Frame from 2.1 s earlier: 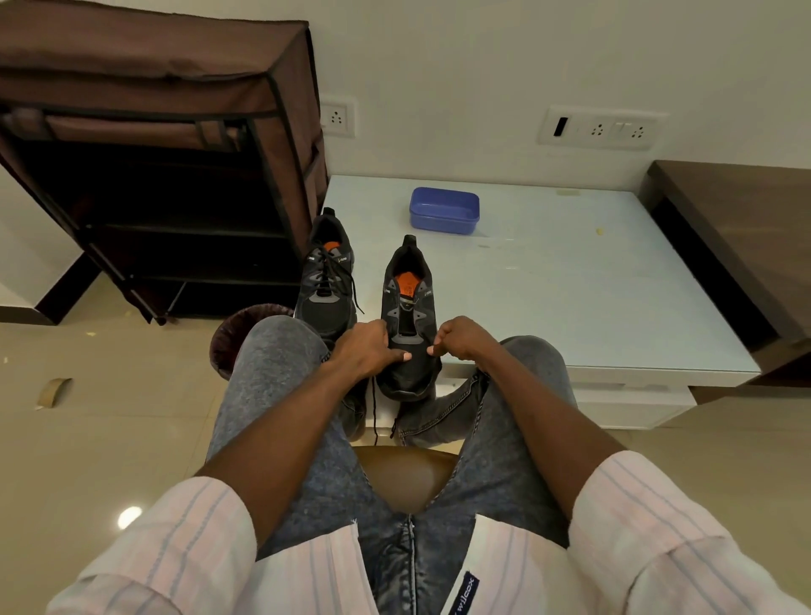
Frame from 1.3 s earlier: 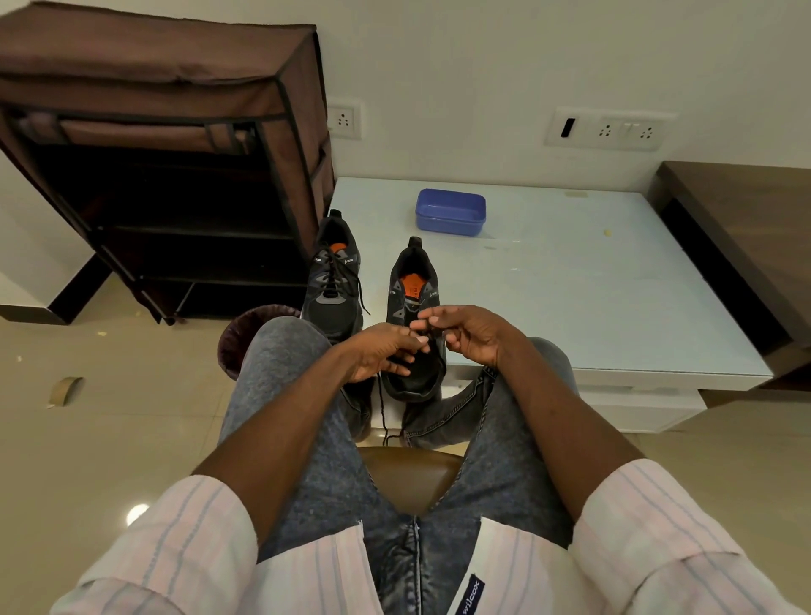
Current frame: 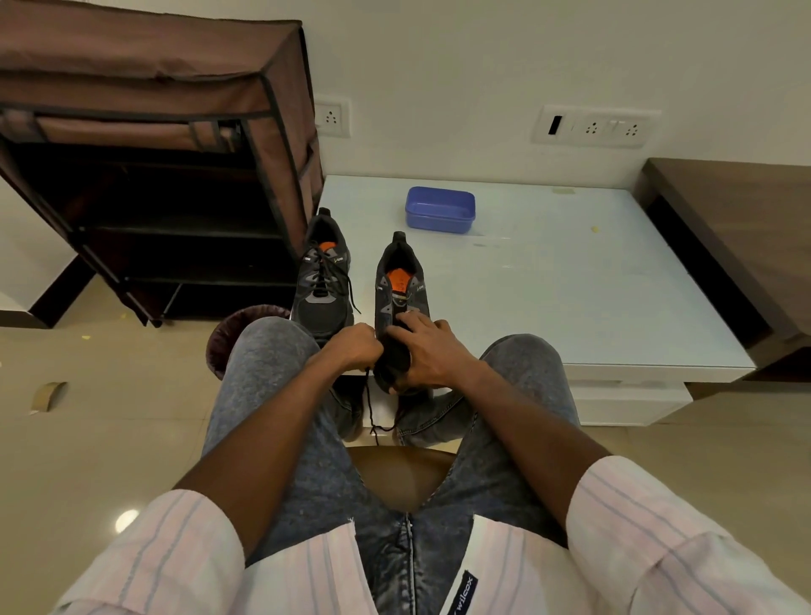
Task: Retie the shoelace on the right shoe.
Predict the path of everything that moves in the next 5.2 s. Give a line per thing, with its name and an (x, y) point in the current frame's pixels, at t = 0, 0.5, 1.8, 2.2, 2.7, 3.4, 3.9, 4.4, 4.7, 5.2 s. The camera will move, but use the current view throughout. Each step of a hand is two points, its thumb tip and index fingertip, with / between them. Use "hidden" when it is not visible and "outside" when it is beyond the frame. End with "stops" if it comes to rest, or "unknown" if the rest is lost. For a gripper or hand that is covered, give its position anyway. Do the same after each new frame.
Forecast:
black shoelace: (371, 374) (354, 401) (401, 329) (399, 323) (402, 325) (399, 321) (399, 323) (407, 323) (392, 324) (391, 318)
left hand: (370, 350)/(371, 357) (367, 390)/(357, 403) (415, 342)/(415, 342) (376, 327)/(385, 335) (377, 327)/(376, 332) (385, 322)/(381, 330) (389, 323)/(387, 329) (378, 322)/(377, 323) (390, 318)/(382, 325) (379, 307)/(379, 313)
right hand: (392, 387)/(387, 327) (397, 379)/(391, 326) (413, 320)/(410, 315) (433, 320)/(433, 311) (459, 306)/(457, 296) (439, 306)/(432, 312) (413, 322)/(407, 327) (429, 319)/(428, 303) (395, 328)/(389, 322) (407, 312)/(397, 318)

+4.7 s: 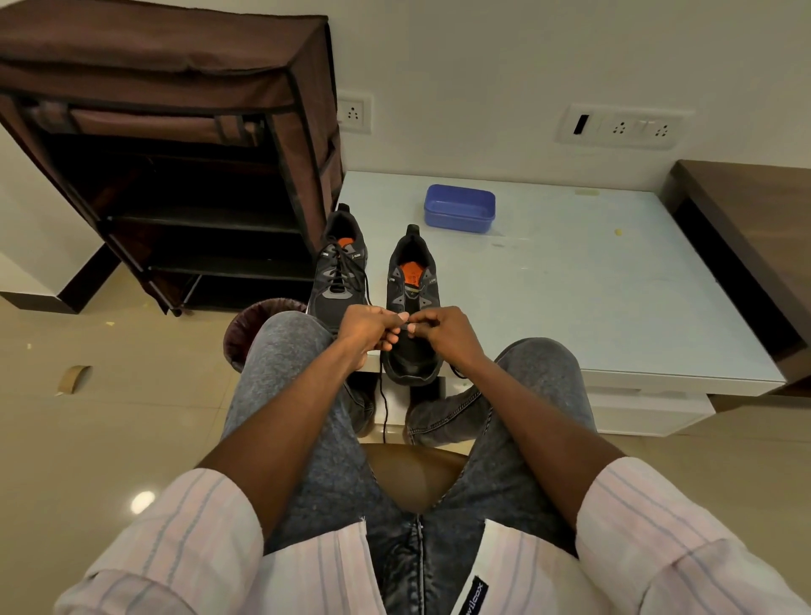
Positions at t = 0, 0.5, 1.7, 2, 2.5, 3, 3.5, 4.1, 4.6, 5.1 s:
left hand: (406, 317)/(398, 324) (396, 304)/(395, 311) (387, 313)/(393, 309) (392, 307)/(396, 312) (329, 274)/(318, 265) (308, 268)/(304, 262) (313, 273)/(313, 269) (343, 291)/(347, 285) (383, 307)/(385, 314) (391, 333)/(384, 343)
right hand: (411, 327)/(405, 320) (423, 311)/(413, 316) (407, 313)/(399, 318) (405, 312)/(398, 313) (437, 301)/(415, 297) (443, 303)/(416, 295) (439, 303)/(417, 295) (440, 306)/(417, 300) (434, 305)/(419, 298) (441, 312)/(433, 300)

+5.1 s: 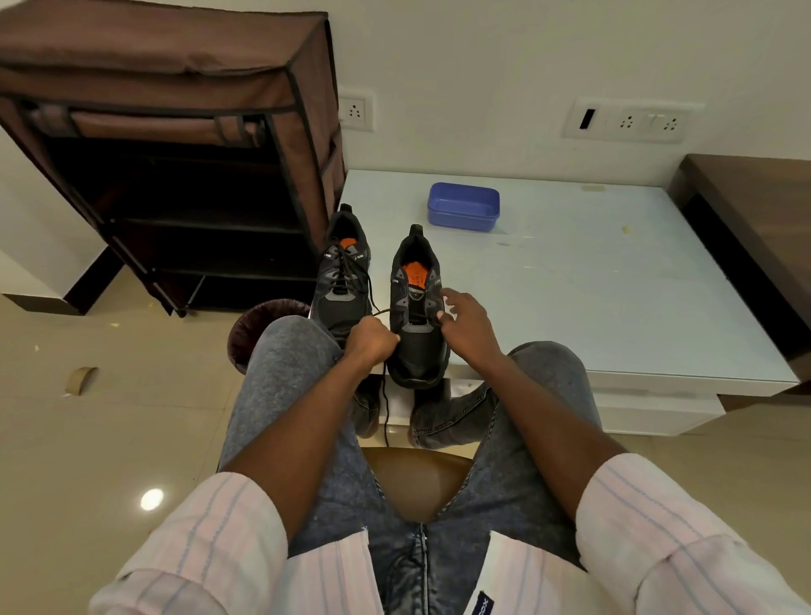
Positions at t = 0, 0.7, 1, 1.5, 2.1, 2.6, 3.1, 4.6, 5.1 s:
black shoelace: (412, 317) (420, 311) (431, 317) (428, 301) (420, 301) (422, 316) (425, 318) (436, 319) (436, 318)
left hand: (395, 336)/(388, 345) (382, 333)/(384, 330) (410, 315)/(410, 302) (377, 329)/(366, 310) (362, 321)/(363, 316) (408, 318)/(411, 324) (400, 323)/(399, 303) (418, 309)/(420, 311) (426, 307)/(428, 304)
right hand: (445, 314)/(437, 302) (455, 300)/(454, 295) (443, 313)/(440, 312) (471, 299)/(469, 292) (475, 300)/(467, 292) (442, 318)/(435, 317) (446, 326)/(437, 322) (444, 318)/(446, 313) (443, 320)/(445, 313)

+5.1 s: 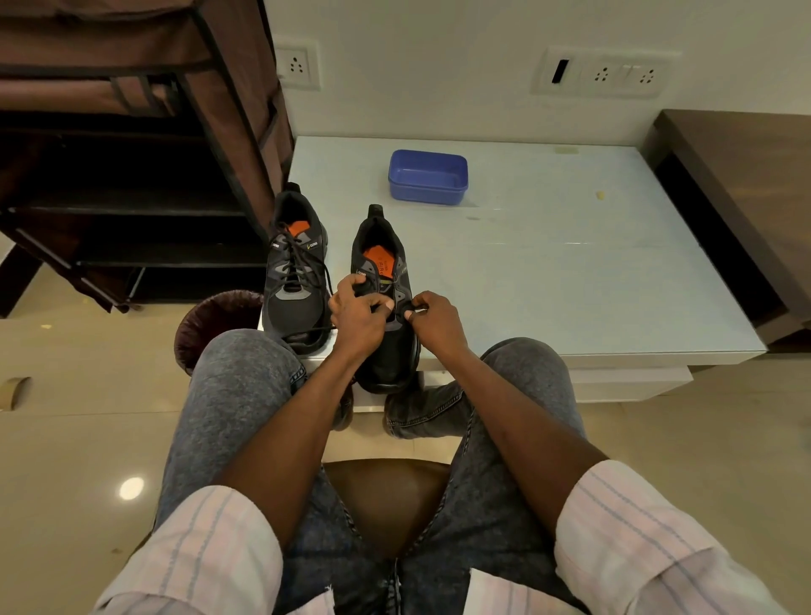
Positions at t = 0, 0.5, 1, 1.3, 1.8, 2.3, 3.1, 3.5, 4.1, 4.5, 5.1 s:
black shoelace: (403, 312) (401, 311) (398, 308) (402, 304) (398, 310) (402, 307) (428, 291) (412, 307) (413, 307) (410, 310) (408, 313)
left hand: (391, 300)/(393, 298) (390, 304)/(349, 282) (375, 288)/(360, 272) (376, 286)/(357, 289) (376, 293)/(357, 294) (374, 292)/(356, 292) (373, 293)/(358, 293) (374, 292)/(358, 293) (367, 295)/(355, 303) (349, 306)/(353, 317) (361, 326)/(353, 341)
right hand: (411, 313)/(413, 304) (408, 313)/(410, 306) (402, 305)/(403, 306) (451, 287)/(447, 289) (405, 307)/(406, 307) (411, 301)/(412, 293) (467, 277)/(461, 284) (402, 308)/(405, 304) (414, 301)/(412, 298) (411, 297)/(413, 305) (416, 288)/(419, 304)

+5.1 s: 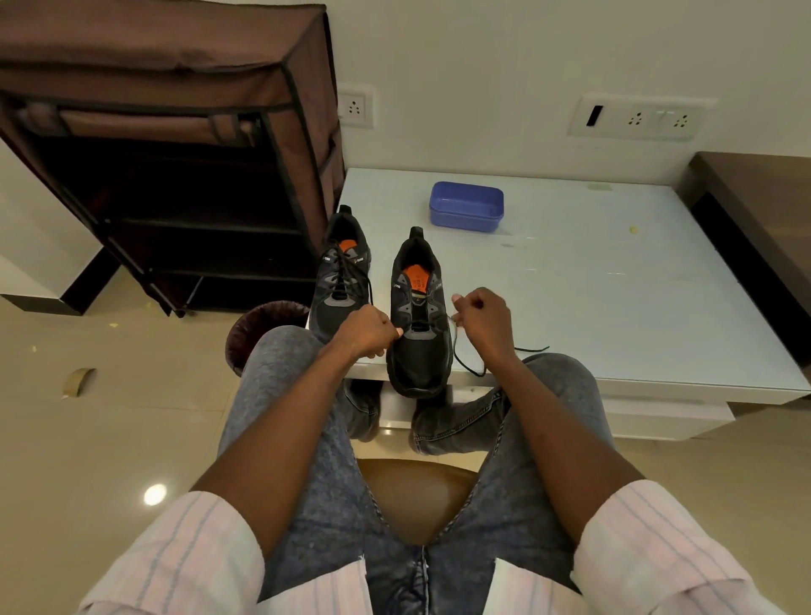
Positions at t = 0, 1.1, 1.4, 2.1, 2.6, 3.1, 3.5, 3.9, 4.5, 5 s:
black shoelace: (444, 325) (417, 340) (423, 343) (446, 336) (456, 305) (441, 311) (445, 319) (432, 319) (439, 322) (447, 331)
left hand: (399, 334)/(391, 347) (427, 359)/(405, 376) (432, 363)/(414, 372) (427, 337)/(421, 293) (362, 317)/(358, 299) (367, 296)/(376, 296) (368, 310)/(359, 283) (412, 305)/(412, 312) (424, 295)/(431, 296) (412, 299)/(413, 300)
right hand: (452, 302)/(454, 316) (426, 324)/(418, 311) (433, 318)/(420, 306) (447, 316)/(449, 321) (489, 298)/(487, 289) (461, 313)/(454, 313) (470, 312)/(460, 319) (431, 303)/(431, 306) (433, 301)/(439, 295) (443, 306)/(444, 300)

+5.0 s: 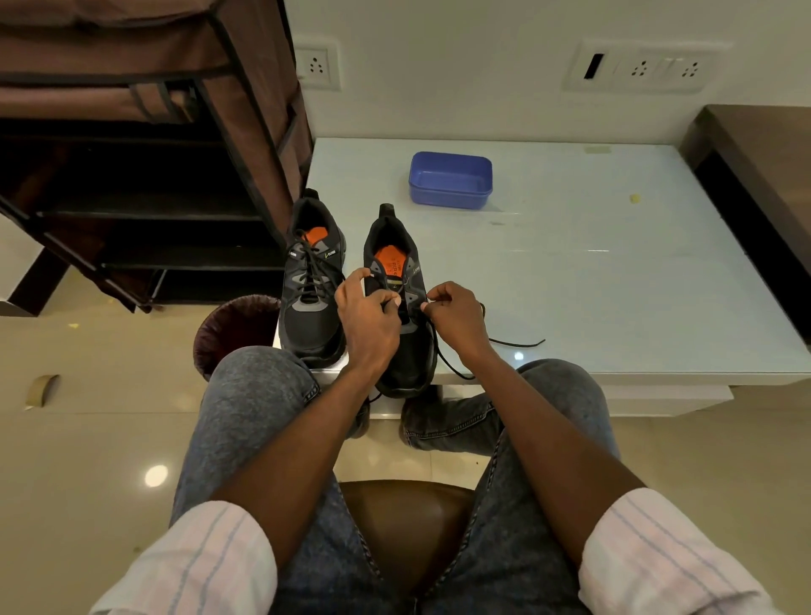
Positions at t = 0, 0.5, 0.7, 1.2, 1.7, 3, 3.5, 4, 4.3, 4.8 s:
black shoelace: (433, 332) (433, 332) (433, 332) (433, 332) (434, 333) (431, 335) (431, 332) (427, 310) (446, 310) (459, 303)
left hand: (393, 298)/(394, 299) (400, 293)/(400, 303) (403, 289)/(390, 280) (401, 297)/(377, 277) (399, 298)/(399, 300) (397, 294)/(398, 299) (384, 290)/(386, 250) (387, 285)/(370, 273) stops
right hand: (428, 305)/(429, 297) (427, 309)/(422, 301) (427, 310)/(422, 301) (427, 310)/(420, 303) (428, 313)/(422, 306) (423, 314)/(419, 307) (429, 296)/(421, 294) (465, 286)/(452, 285) (489, 293)/(502, 277) (530, 282)/(536, 278)

